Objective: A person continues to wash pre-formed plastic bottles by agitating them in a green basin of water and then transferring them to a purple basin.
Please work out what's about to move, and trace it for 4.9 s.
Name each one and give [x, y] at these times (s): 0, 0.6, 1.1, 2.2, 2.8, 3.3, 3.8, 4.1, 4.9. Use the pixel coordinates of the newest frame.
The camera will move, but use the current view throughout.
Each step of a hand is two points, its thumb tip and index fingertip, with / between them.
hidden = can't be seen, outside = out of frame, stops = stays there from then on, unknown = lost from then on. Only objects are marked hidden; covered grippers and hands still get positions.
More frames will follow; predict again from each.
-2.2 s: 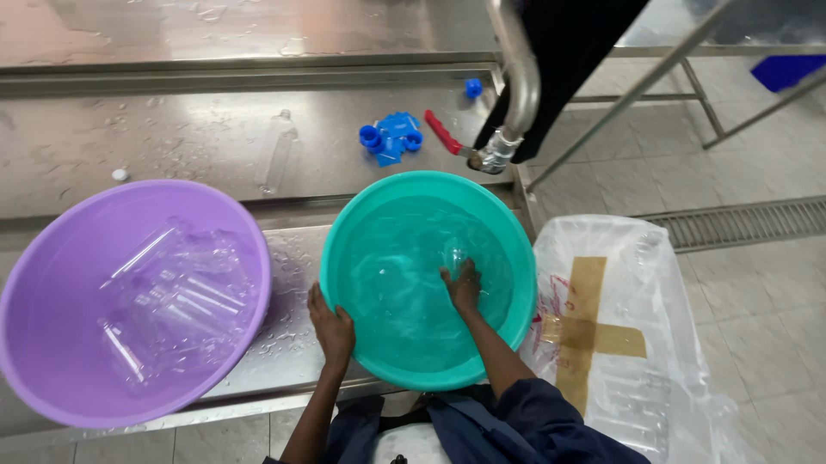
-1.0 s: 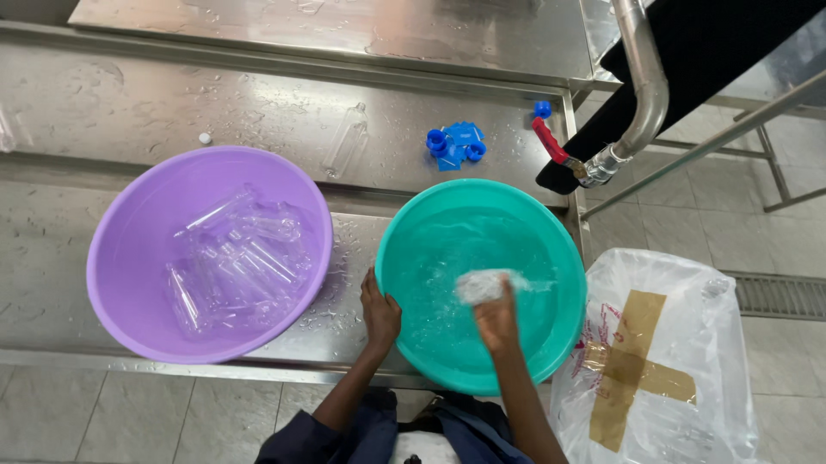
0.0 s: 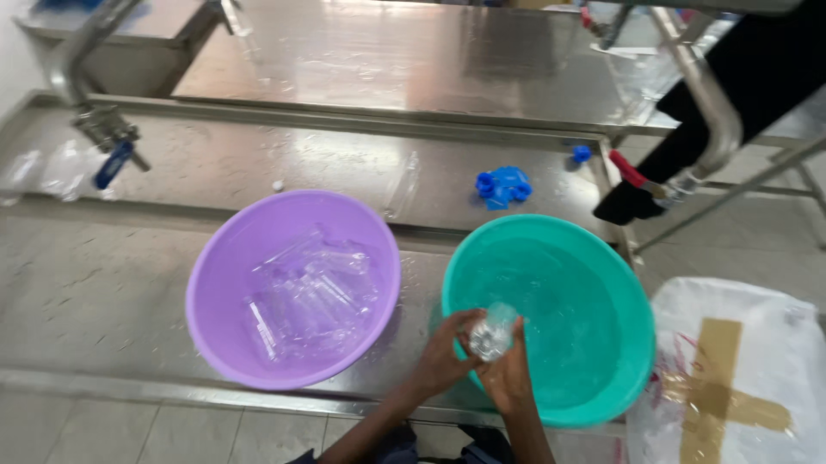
clear plastic bottle: [492, 335] [365, 239] hidden hidden hidden hidden hidden hidden hidden
white plastic bag with brown tape: [729, 374] [729, 374] [729, 374] [780, 441] [741, 430] [765, 434] outside outside [736, 435]
bunch of clear plastic bottles: hidden hidden hidden hidden [719, 461] outside outside [667, 377] [611, 327]
left hand: [491, 363]/[484, 319] [401, 283]/[379, 236] unknown
right hand: [522, 328]/[484, 320] [551, 369]/[531, 343] outside [715, 438]/[729, 406] [712, 447]/[709, 415] [765, 451]/[752, 451] outside [689, 419]/[669, 390] [746, 430]/[753, 407]

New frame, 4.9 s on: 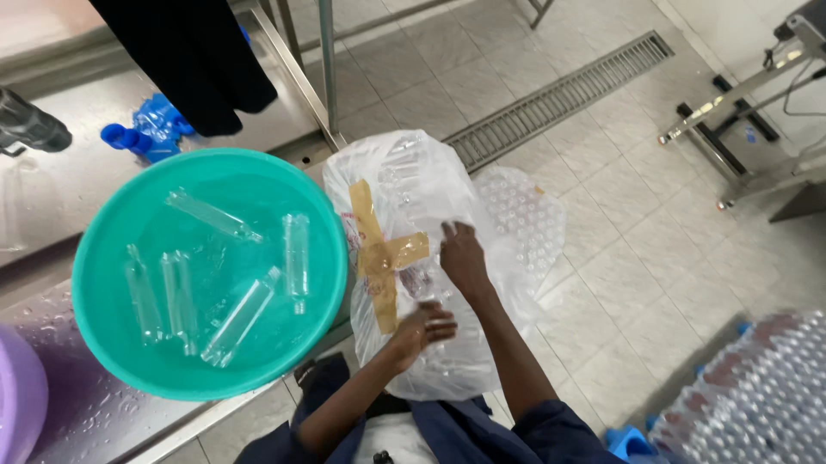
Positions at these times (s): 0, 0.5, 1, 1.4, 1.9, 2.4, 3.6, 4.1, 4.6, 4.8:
bunch of clear plastic bottles: hidden hidden [388, 226] [384, 214] [399, 225] [399, 258] [232, 292] stops
left hand: [436, 307]/[443, 304] [391, 243]/[388, 249] [396, 233]/[371, 213] [386, 218]/[373, 216] [377, 236]/[389, 244] [374, 289]/[380, 270] [401, 297]/[410, 310] [408, 286]/[412, 291] [400, 271]/[403, 280] [413, 279]/[414, 276]
right hand: [439, 247]/[440, 224] [361, 163]/[365, 147] [360, 194]/[390, 155] [390, 226]/[419, 178] [395, 245]/[432, 205] [408, 314]/[458, 247] [398, 262]/[418, 223] [398, 273]/[416, 248] [399, 255]/[404, 253] [420, 278]/[426, 261]

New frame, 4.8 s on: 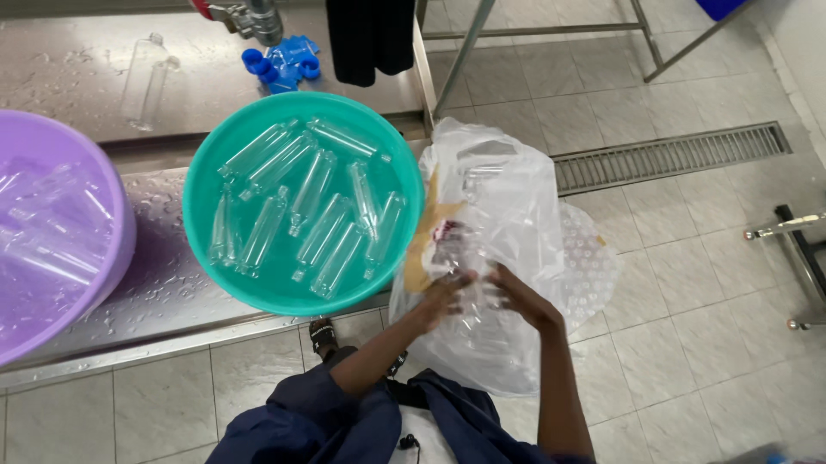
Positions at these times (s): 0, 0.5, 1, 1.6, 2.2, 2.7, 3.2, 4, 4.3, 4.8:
bunch of clear plastic bottles: [467, 281] [369, 230] [295, 205] [295, 205] [295, 205] hidden hidden hidden hidden hidden
bunch of clear plastic bottles: hidden hidden hidden [457, 274] [447, 266] [405, 210] [369, 185] [381, 181] stops
left hand: [479, 277]/[473, 277] [364, 257]/[334, 220] [363, 286]/[374, 280] [452, 291]/[442, 280] [450, 284]/[452, 296] [393, 254]/[353, 215] [278, 155]/[262, 139] [161, 133]/[167, 123] [366, 320]/[388, 295] unknown
right hand: [489, 278]/[491, 268] [387, 252]/[409, 219] [449, 302]/[446, 288] [465, 271]/[485, 253] [462, 244]/[465, 243] [434, 219]/[436, 193] [368, 197]/[399, 167] outside/[45, 459] [308, 230]/[294, 222] [422, 139]/[413, 133]

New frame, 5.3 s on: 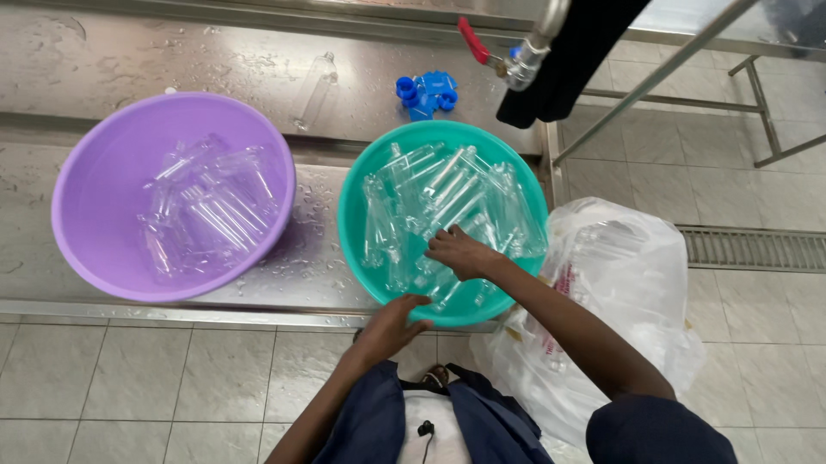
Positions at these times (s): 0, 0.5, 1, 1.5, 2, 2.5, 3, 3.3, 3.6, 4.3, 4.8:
bunch of clear plastic bottles: hidden hidden [410, 245] [413, 243] [406, 243] [411, 244] [413, 237] [414, 234] [415, 233] stops
left hand: [435, 331]/[435, 309] [392, 262]/[381, 234] [426, 245]/[372, 201] [422, 244]/[374, 209] [420, 237]/[370, 208] [424, 230]/[370, 209] [424, 224]/[378, 225] [421, 226]/[380, 195] [424, 233]/[387, 197] [424, 229]/[394, 193] [424, 232]/[395, 205]
right hand: [458, 275]/[429, 261] [438, 300]/[427, 270] [414, 290]/[412, 257] [402, 265]/[415, 256] [398, 272]/[416, 270] [395, 276]/[429, 247] [404, 233]/[438, 240] [410, 228]/[440, 221] [417, 223]/[431, 245] [419, 218]/[463, 227] [451, 209]/[482, 211]

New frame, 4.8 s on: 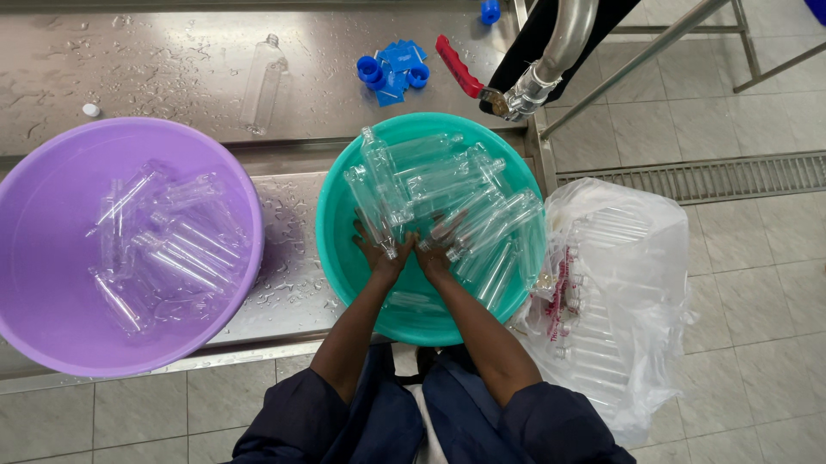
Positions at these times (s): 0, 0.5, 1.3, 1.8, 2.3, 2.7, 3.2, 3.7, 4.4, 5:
bunch of clear plastic bottles: [410, 237] [411, 237] [411, 238] [411, 238] [399, 241] [397, 251] [390, 261] [419, 305] [442, 298] [443, 290]
left hand: [416, 236]/[379, 210] [417, 234]/[380, 215] [417, 235]/[379, 215] [419, 234]/[382, 217] [409, 220]/[397, 208] [391, 223]/[387, 219] [375, 235]/[370, 233] [385, 334]/[398, 258] [438, 268]/[408, 256] [416, 308]/[400, 263]
right hand: [443, 215]/[477, 212] [408, 228]/[450, 229] [435, 226]/[472, 225] [411, 225]/[443, 218] [394, 231]/[421, 222] [409, 219]/[408, 230] [411, 245]/[399, 244] [435, 307]/[425, 282] [446, 261]/[430, 284] [466, 274]/[444, 273]

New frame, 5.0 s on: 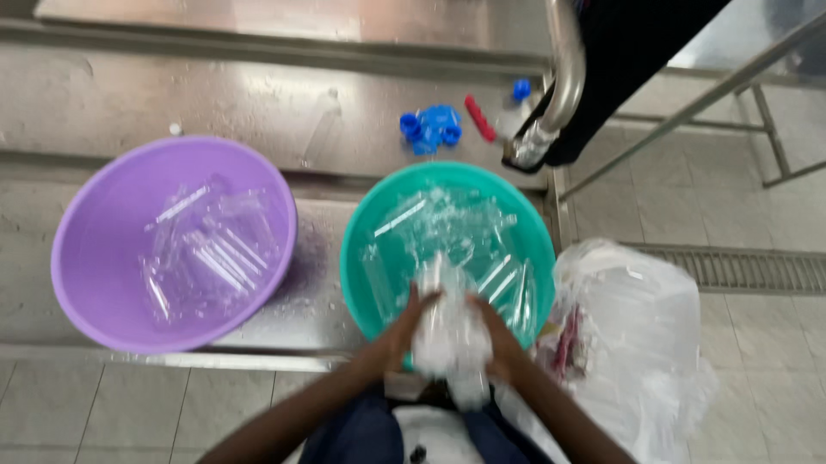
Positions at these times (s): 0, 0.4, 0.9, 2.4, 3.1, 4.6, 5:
bunch of clear plastic bottles: [450, 329] [440, 313] [449, 349] [474, 342] [193, 254] stops
clear plastic bottle: hidden hidden hidden hidden [476, 306] [511, 287] [529, 302]
left hand: [422, 338]/[413, 298] [424, 302]/[407, 288] [434, 324]/[434, 310] [444, 290]/[456, 304] [174, 285]/[133, 280] [425, 345]/[430, 328] [433, 348]/[446, 321]
right hand: [473, 314]/[453, 313] [466, 304]/[442, 300] [481, 328]/[456, 333] [488, 308]/[470, 332] [233, 232]/[241, 208] [525, 303]/[500, 282] [497, 374]/[482, 349]

